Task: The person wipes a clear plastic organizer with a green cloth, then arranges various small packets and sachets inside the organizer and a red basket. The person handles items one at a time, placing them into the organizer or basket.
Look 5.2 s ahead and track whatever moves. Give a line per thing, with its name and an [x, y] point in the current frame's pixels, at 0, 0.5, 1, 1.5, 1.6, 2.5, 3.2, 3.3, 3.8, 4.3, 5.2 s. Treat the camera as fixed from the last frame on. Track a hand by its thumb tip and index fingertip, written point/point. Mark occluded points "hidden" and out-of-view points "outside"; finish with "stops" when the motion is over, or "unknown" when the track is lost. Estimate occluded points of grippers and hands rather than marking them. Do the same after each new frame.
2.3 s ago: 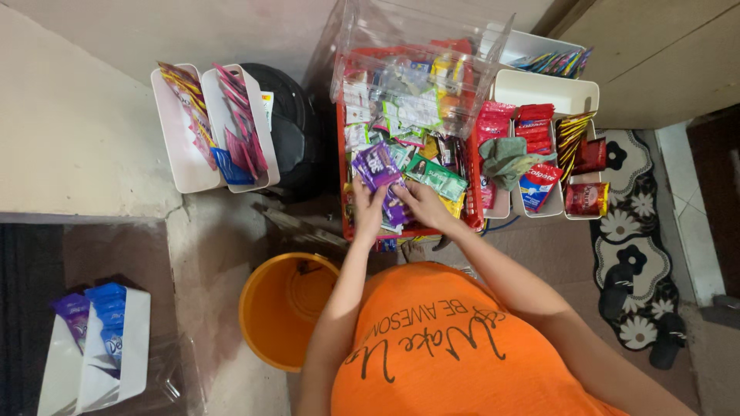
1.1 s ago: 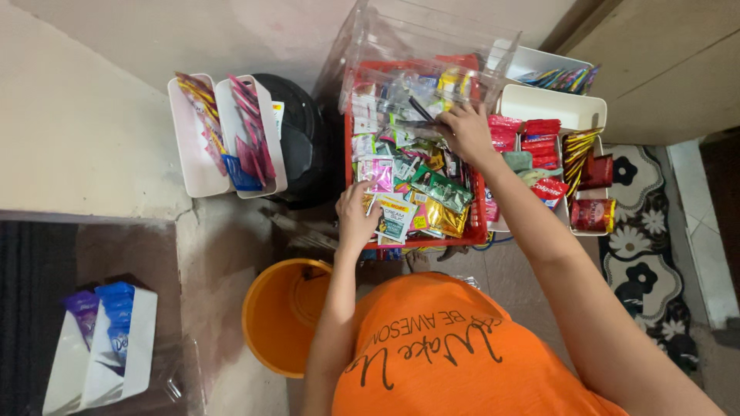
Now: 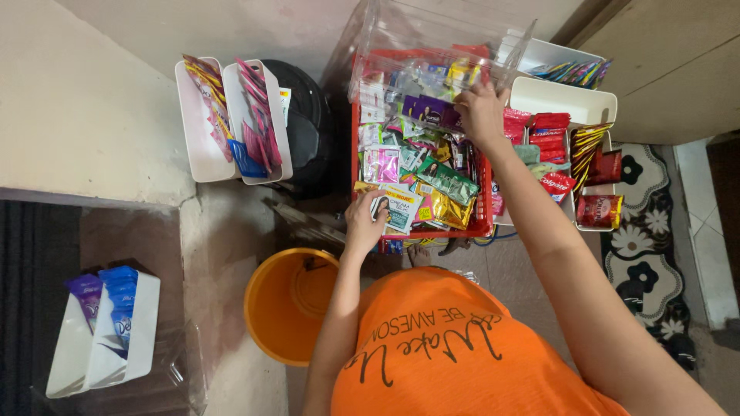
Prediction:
purple Sunsilk sachet: hidden hidden hidden hidden hidden hidden [423, 188] [446, 174] [430, 105] [451, 115] [451, 115]
purple Sunsilk sachet: hidden hidden hidden hidden hidden hidden hidden hidden hidden [408, 190] [421, 163]
green shampoo sachet: [446, 181] [435, 172] [390, 199] [376, 198] [375, 198] [375, 198] [377, 197] [375, 197] [373, 200] [375, 198] [386, 198]
left hand: [385, 210]/[381, 193] [387, 213]/[383, 196] [386, 206]/[380, 196] [373, 208]/[367, 200] [373, 208]/[367, 200] [372, 207]/[365, 197] [374, 205]/[368, 196] [372, 206]/[365, 195] [370, 208]/[364, 199] [372, 206]/[365, 197] [382, 208]/[358, 188]
right hand: [457, 110]/[456, 103] [434, 193]/[440, 152] [419, 156]/[422, 153] [426, 164]/[426, 151] [424, 163]/[424, 149] [450, 167]/[448, 160] [431, 203]/[435, 178] [440, 177]/[435, 173] [443, 112]/[442, 104] [419, 200]/[414, 182] [447, 174]/[441, 164]

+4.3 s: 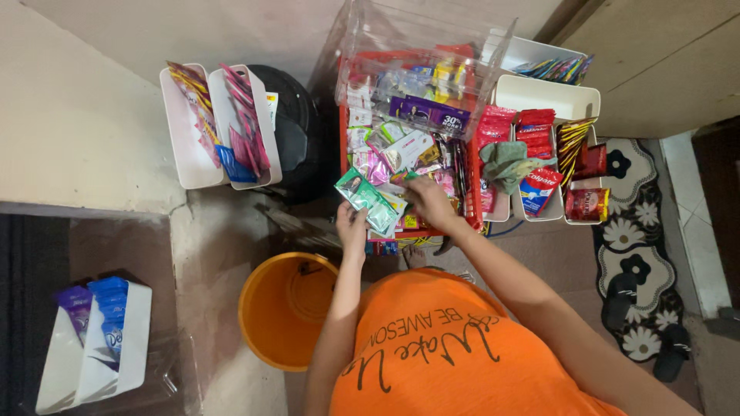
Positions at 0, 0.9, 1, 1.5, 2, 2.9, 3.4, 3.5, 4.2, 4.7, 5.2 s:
purple Sunsilk sachet: [399, 191] [411, 164] [409, 170] [379, 202] [369, 206] [367, 206] [365, 206] [373, 204] [368, 210] [380, 202] [425, 112]
purple sachet with silver back: hidden hidden hidden hidden hidden hidden [410, 184] [387, 183] [384, 208] [384, 198] [425, 110]
green shampoo sachet: [367, 200] [377, 199] [382, 197] [386, 183] [383, 199] hidden hidden hidden hidden hidden [376, 192]
pink Palmolive sachet: hidden hidden hidden hidden hidden hidden [408, 159] [388, 163] [395, 170] [402, 176] [402, 176]
left hand: [364, 208]/[357, 199] [374, 209]/[349, 191] [385, 204]/[358, 185] [387, 205]/[383, 198] [376, 208]/[373, 200] [375, 207]/[372, 199] [374, 207]/[370, 199] [376, 202]/[374, 194] [387, 209]/[378, 199] [376, 195]/[376, 186] [384, 202]/[380, 190]
right hand: [410, 200]/[405, 182] [437, 174]/[431, 164] [437, 180]/[432, 169] [435, 175]/[451, 157] [432, 185]/[438, 169] [414, 203]/[413, 176] [419, 174]/[420, 175] [397, 192]/[400, 193] [395, 212]/[385, 202] [395, 200]/[392, 181] [441, 109]/[441, 106]

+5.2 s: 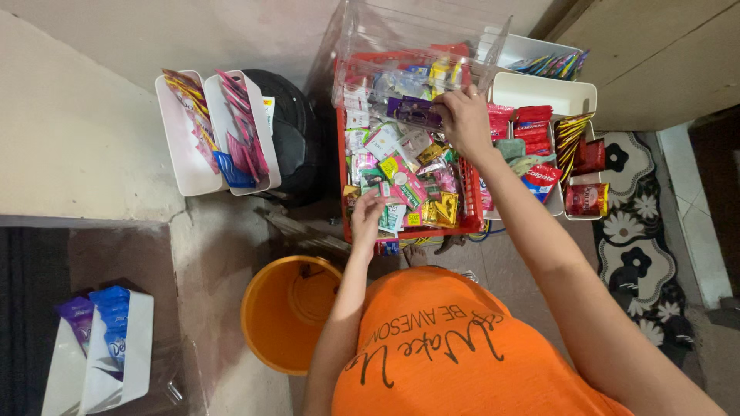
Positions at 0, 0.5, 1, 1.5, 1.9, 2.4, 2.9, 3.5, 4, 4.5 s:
pink Palmolive sachet: [402, 180] [402, 180] [393, 187] [366, 210] [366, 203] [372, 198] [376, 192] [367, 174] [402, 203] [381, 141]
pink Palmolive sachet: hidden hidden hidden [394, 197] [399, 187] [376, 189] [384, 188] [385, 177] [403, 199] [382, 142]
left hand: [382, 204]/[378, 192] [375, 211]/[370, 198] [375, 212]/[370, 198] [355, 208]/[345, 200] [360, 208]/[348, 197] [376, 206]/[363, 192] [372, 194]/[370, 184] [370, 181]/[359, 169] [399, 195]/[400, 174] [379, 186]/[334, 157]
right hand: [436, 110]/[437, 107] [430, 118]/[428, 104] [401, 199]/[409, 179] [401, 213]/[397, 188] [408, 179]/[405, 176] [390, 197]/[383, 181] [390, 198]/[391, 184] [400, 182]/[402, 180] [390, 179]/[382, 160] [399, 140]/[395, 133]

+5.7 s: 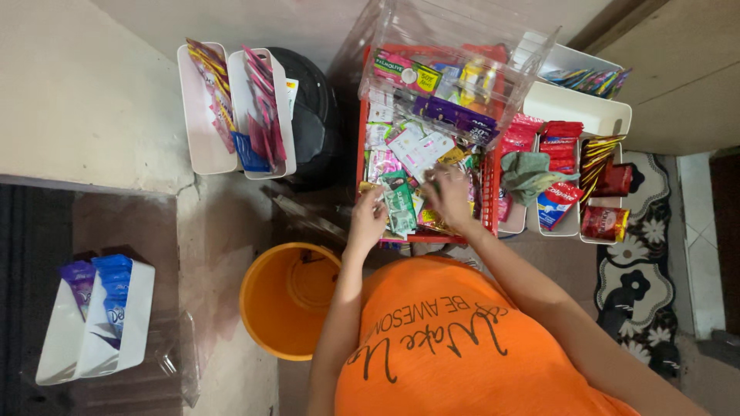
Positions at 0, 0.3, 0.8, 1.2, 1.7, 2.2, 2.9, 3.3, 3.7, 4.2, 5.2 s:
green shampoo sachet: [398, 202] [397, 203] [378, 189] [382, 187] [361, 180] [386, 177] [402, 191] [466, 92] [455, 79] [475, 71] hidden
green FREE sachet: hidden [433, 188] [440, 173] [430, 188] [458, 175] [441, 186] [398, 182] [467, 92] [457, 79] [475, 71] [486, 79]
left hand: [385, 209]/[383, 189] [403, 215]/[377, 189] [381, 203]/[377, 192] [387, 197]/[386, 187] [389, 195]/[360, 181] [386, 193]/[377, 175] [401, 197]/[390, 177] [407, 200]/[394, 178] [407, 203]/[397, 179] [403, 203]/[397, 182] [391, 223]/[390, 198]
right hand: [420, 192]/[425, 172] [435, 196]/[443, 183] [454, 166]/[457, 164] [436, 170]/[438, 167] [472, 151]/[460, 150] [448, 161]/[431, 157] [412, 184]/[412, 179] [485, 87]/[479, 82] [475, 78]/[474, 74] [496, 66]/[496, 55] [403, 220]/[407, 189]

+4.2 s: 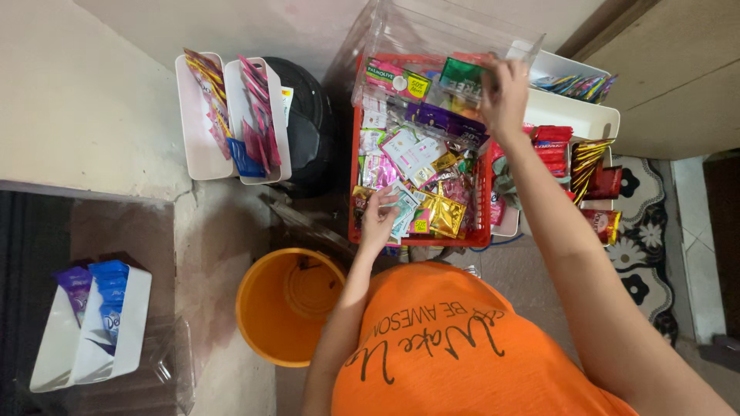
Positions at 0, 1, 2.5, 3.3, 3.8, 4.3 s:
white Dove sachet strip: [412, 153] [412, 153] [412, 153] [374, 192] [374, 196] [419, 201]
left hand: [397, 209]/[391, 188] [386, 229]/[385, 203] [409, 238]/[396, 205] [371, 208]/[359, 194] [367, 208]/[359, 196] [365, 201]/[372, 188]
right hand: [485, 74]/[484, 64] [398, 226]/[401, 194] [422, 210]/[428, 202] [416, 178]/[406, 154] [411, 205]/[413, 193] [444, 171]/[438, 163]

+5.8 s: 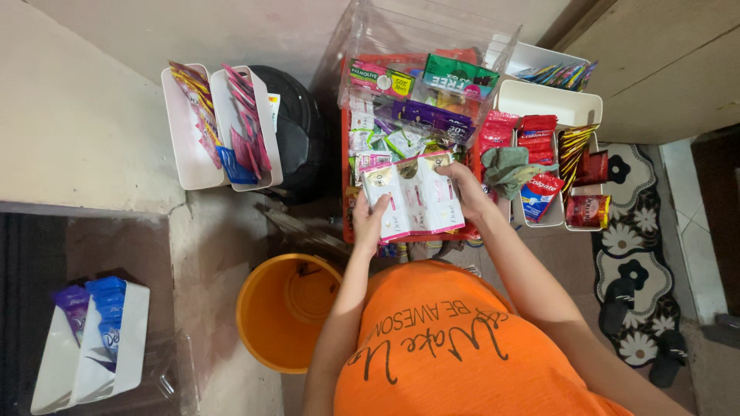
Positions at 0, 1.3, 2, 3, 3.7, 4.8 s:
clear plastic tiered organizer: [427, 69] [427, 69] [427, 69] [444, 78] [426, 89] [430, 75]
white Dove sachet strip: [413, 196] outside outside outside stops
left hand: [384, 197]/[380, 184] [418, 204]/[408, 182] [404, 153]/[422, 115] [410, 157]/[405, 133] [386, 161]/[380, 127] [379, 154]/[381, 121]
right hand: [442, 169]/[426, 166] [485, 4]/outside [499, 7]/outside [541, 18]/[525, 31] [523, 55]/[518, 69] [534, 25]/[524, 34]

